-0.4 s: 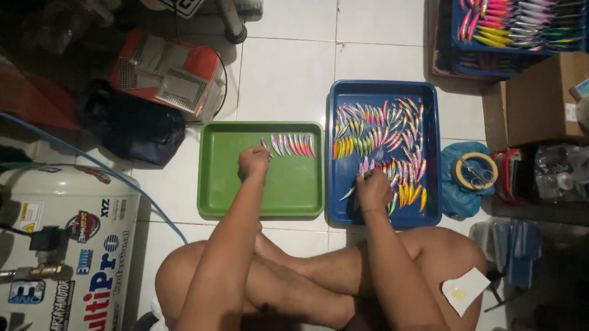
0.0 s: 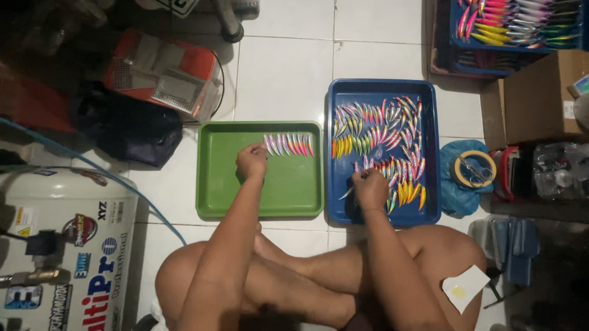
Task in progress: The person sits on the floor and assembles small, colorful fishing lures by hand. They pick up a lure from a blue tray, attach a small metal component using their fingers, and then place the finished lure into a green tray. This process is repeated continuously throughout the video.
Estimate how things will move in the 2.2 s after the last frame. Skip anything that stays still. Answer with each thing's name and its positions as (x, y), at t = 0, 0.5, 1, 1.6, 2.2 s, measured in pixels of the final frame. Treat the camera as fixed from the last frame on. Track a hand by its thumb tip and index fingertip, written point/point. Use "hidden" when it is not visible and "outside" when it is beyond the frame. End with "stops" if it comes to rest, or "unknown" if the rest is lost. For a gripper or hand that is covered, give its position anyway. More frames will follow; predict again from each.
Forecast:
pink and purple fishing lure: (358, 170) (351, 202) (358, 261) (361, 259) (369, 270)
left hand: (263, 150)/(263, 149) (357, 202)/(359, 195) (360, 277)/(352, 260) (359, 274)/(357, 262) (367, 288)/(366, 273)
right hand: (355, 175)/(360, 177) (348, 200)/(351, 213) (475, 325)/(484, 299) (484, 329)/(487, 330) outside

